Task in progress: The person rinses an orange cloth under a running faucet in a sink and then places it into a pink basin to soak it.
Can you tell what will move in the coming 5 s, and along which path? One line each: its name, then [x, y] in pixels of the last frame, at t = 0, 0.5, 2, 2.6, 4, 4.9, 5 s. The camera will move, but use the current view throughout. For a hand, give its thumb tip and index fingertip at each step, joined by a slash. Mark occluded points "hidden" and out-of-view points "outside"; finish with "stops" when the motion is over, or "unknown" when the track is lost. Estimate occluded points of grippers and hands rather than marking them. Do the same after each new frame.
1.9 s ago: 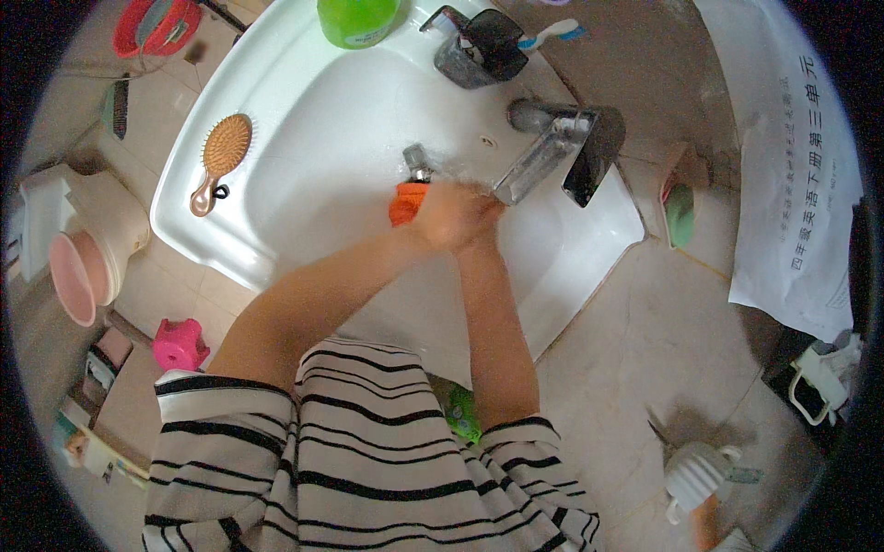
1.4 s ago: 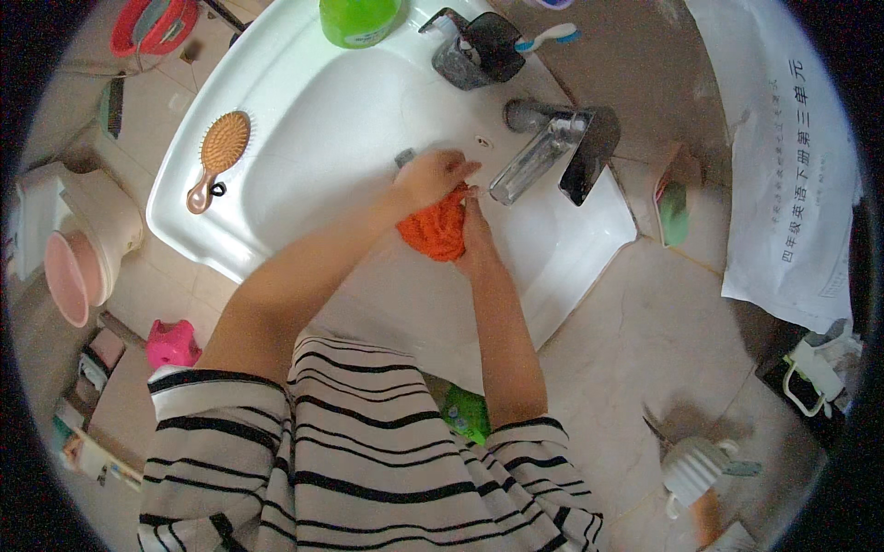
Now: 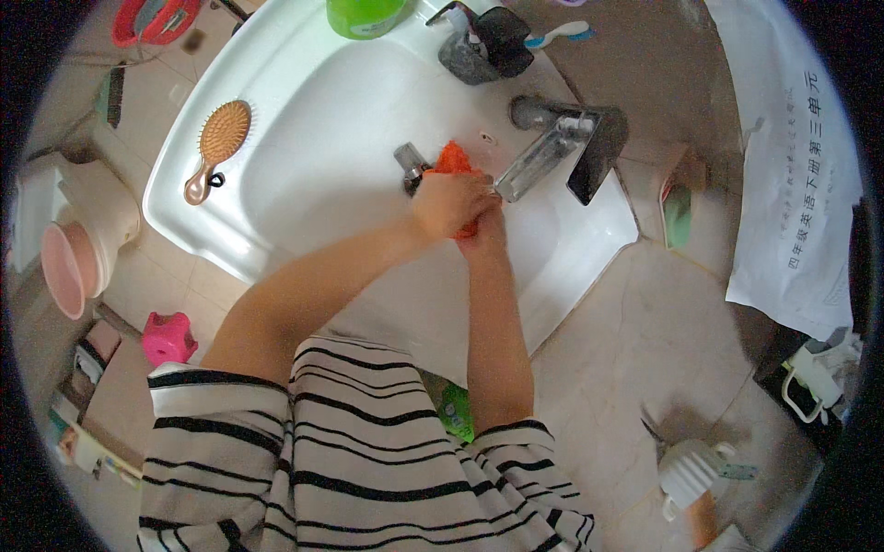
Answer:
orange cloth: [454, 177] [463, 183] [456, 223] [440, 208] [449, 221] [433, 219] [420, 209]
left hand: [490, 198]/[478, 188] [453, 161]/[453, 149] [439, 220]/[437, 195] [481, 167]/[470, 163] [475, 178]/[464, 177] [475, 198]/[462, 189] [477, 172]/[458, 169]
right hand: [481, 180]/[471, 172] [508, 208]/[494, 188] [479, 224]/[485, 191] [480, 173]/[464, 164] [477, 178]/[467, 173] [454, 173]/[438, 172] [458, 165]/[440, 165]

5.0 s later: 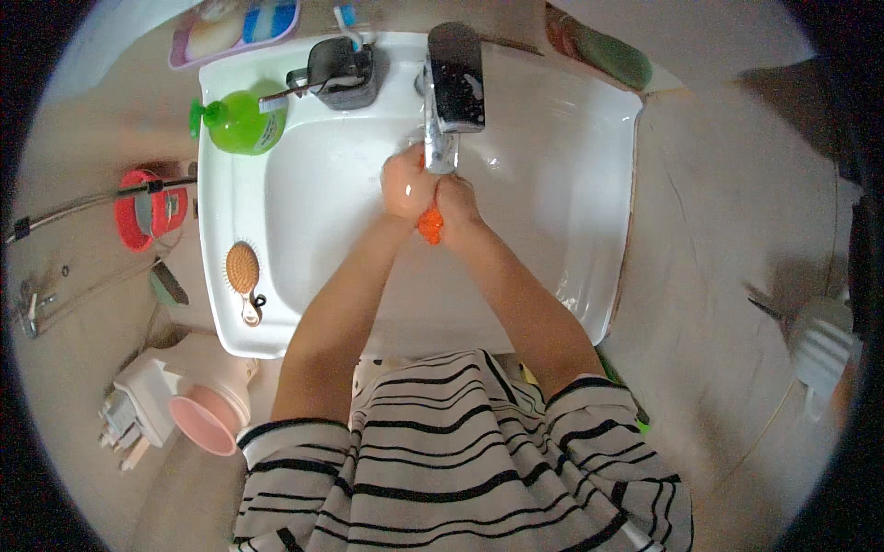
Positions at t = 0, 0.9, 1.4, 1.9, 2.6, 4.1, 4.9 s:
orange cloth: [431, 221] [429, 194] [435, 223] [464, 205] [404, 200] [412, 229] [429, 194]
left hand: [450, 161]/[437, 169] [420, 183]/[411, 170] [448, 170]/[438, 175] [462, 177]/[451, 177] [450, 176]/[449, 171] [466, 167]/[457, 166] [426, 193]/[425, 184]
right hand: [437, 165]/[426, 174] [456, 160]/[435, 164] [441, 160]/[429, 168] [452, 162]/[442, 168] [459, 156]/[443, 166] [459, 170]/[444, 168] [462, 166]/[456, 168]

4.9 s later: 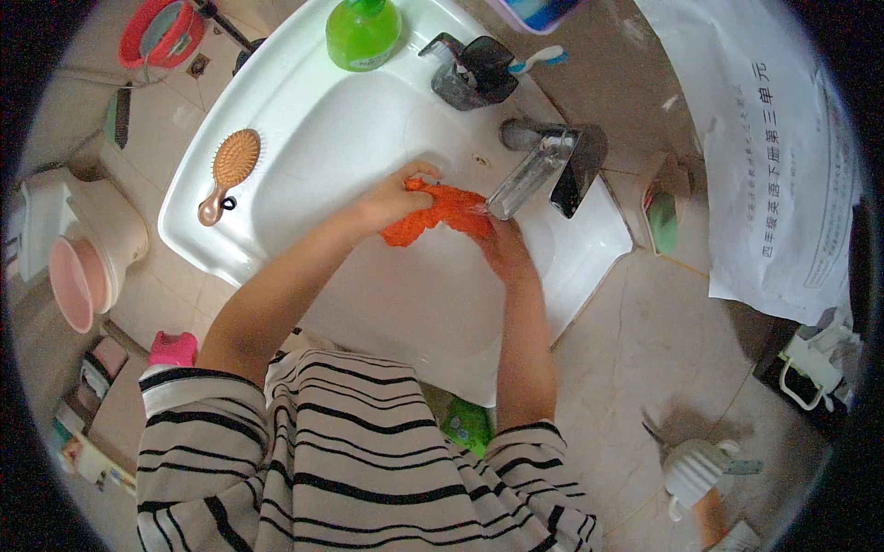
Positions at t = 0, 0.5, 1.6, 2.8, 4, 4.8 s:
orange cloth: [438, 208] [415, 216] [439, 222] [449, 241] [461, 225] [444, 234]
left hand: [439, 207]/[442, 198] [496, 216]/[485, 213] [444, 189]/[451, 189] [437, 250]/[442, 239] [479, 227]/[463, 226] [479, 221]/[476, 208]
right hand: [481, 205]/[470, 202] [487, 188]/[466, 180] [461, 235]/[466, 214] [465, 253]/[466, 234] [487, 194]/[467, 197] [465, 196]/[446, 189]

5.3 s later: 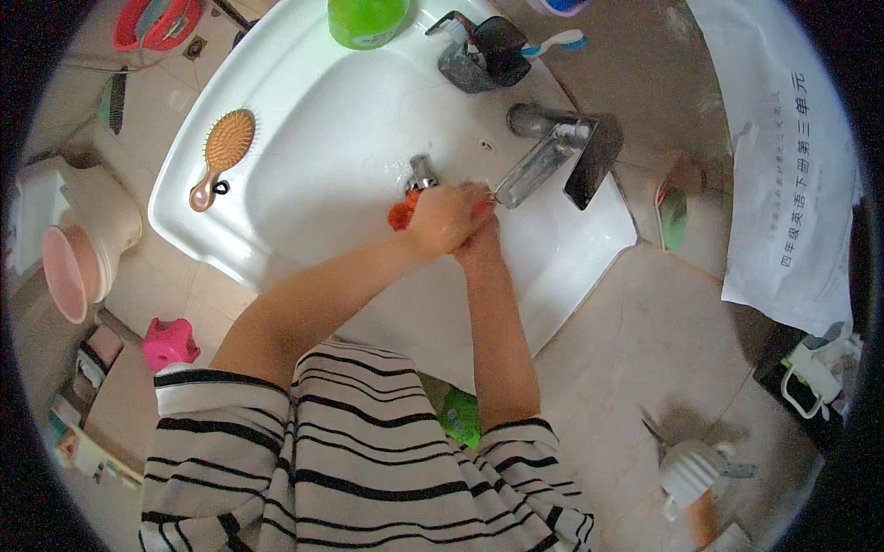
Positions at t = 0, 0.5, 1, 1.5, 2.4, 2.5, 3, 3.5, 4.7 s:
orange cloth: [405, 213] [447, 198] [452, 210] [444, 219] [489, 225] [504, 236] [475, 205] [468, 230] [471, 206]
left hand: [488, 207]/[476, 199] [454, 202]/[454, 188] [476, 189]/[471, 181] [476, 167]/[470, 165] [444, 180]/[452, 151] [455, 199]/[469, 171] [512, 246]/[507, 222] [466, 187]/[468, 180] [441, 208]/[442, 186]
right hand: [475, 191]/[456, 184] [478, 207]/[478, 195] [474, 177]/[460, 168] [461, 213]/[449, 213] [546, 249]/[541, 232] [548, 250]/[544, 231] [524, 233]/[510, 219] [505, 228]/[488, 209] [505, 211]/[513, 186]

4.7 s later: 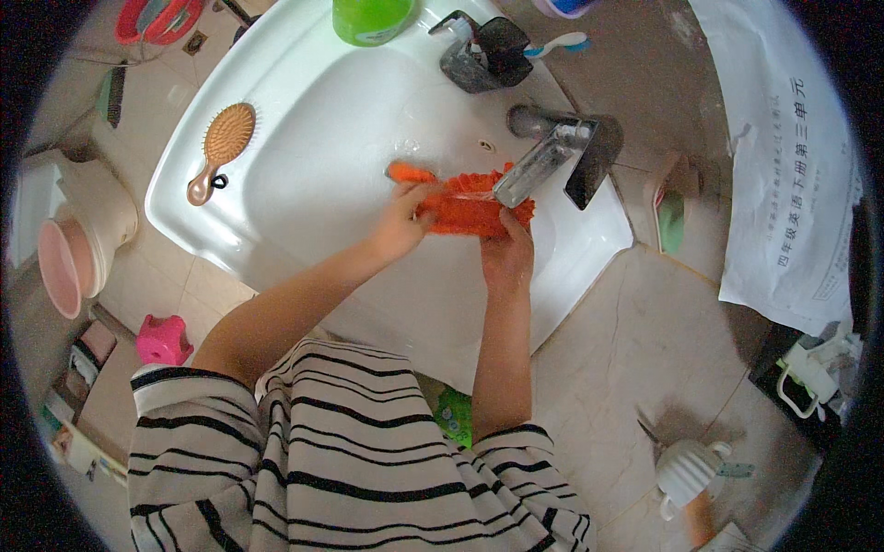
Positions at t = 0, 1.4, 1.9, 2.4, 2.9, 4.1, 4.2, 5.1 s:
orange cloth: [468, 206] [437, 220] [427, 211] [405, 216] [388, 224] [418, 207] [412, 203] [407, 201]
left hand: [438, 208]/[440, 186] [477, 156]/[464, 164] [421, 198]/[423, 183] [397, 213]/[412, 181] [380, 222]/[393, 186] [436, 180]/[433, 167] [419, 185]/[421, 168] [398, 192]/[409, 161]
right hand: [502, 211]/[510, 187] [470, 172]/[454, 163] [469, 186]/[455, 193] [462, 182]/[444, 181] [412, 196]/[414, 168] [464, 180]/[447, 189] [456, 187]/[444, 193] [433, 187]/[430, 163]

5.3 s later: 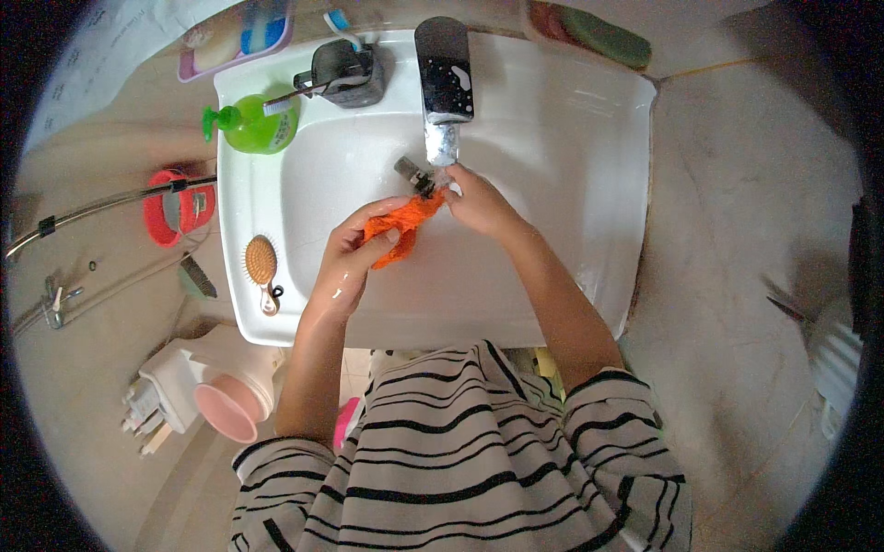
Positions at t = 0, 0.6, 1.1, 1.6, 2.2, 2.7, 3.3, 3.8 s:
orange cloth: [402, 226] [414, 234] [470, 196] [475, 198] [475, 173] [462, 176] [451, 181] [453, 163]
left hand: [395, 233]/[400, 205] [418, 251]/[422, 223] [451, 193]/[452, 173] [463, 206]/[452, 190] [479, 169]/[459, 146] [435, 169]/[428, 161] [433, 190]/[428, 181] [483, 167]/[475, 160]
right hand: [444, 191]/[433, 173] [432, 241]/[421, 223] [507, 167]/[503, 159] [498, 172]/[478, 175] [464, 142]/[449, 142] [472, 154]/[472, 146] [474, 167]/[465, 146] [464, 155]/[457, 152]

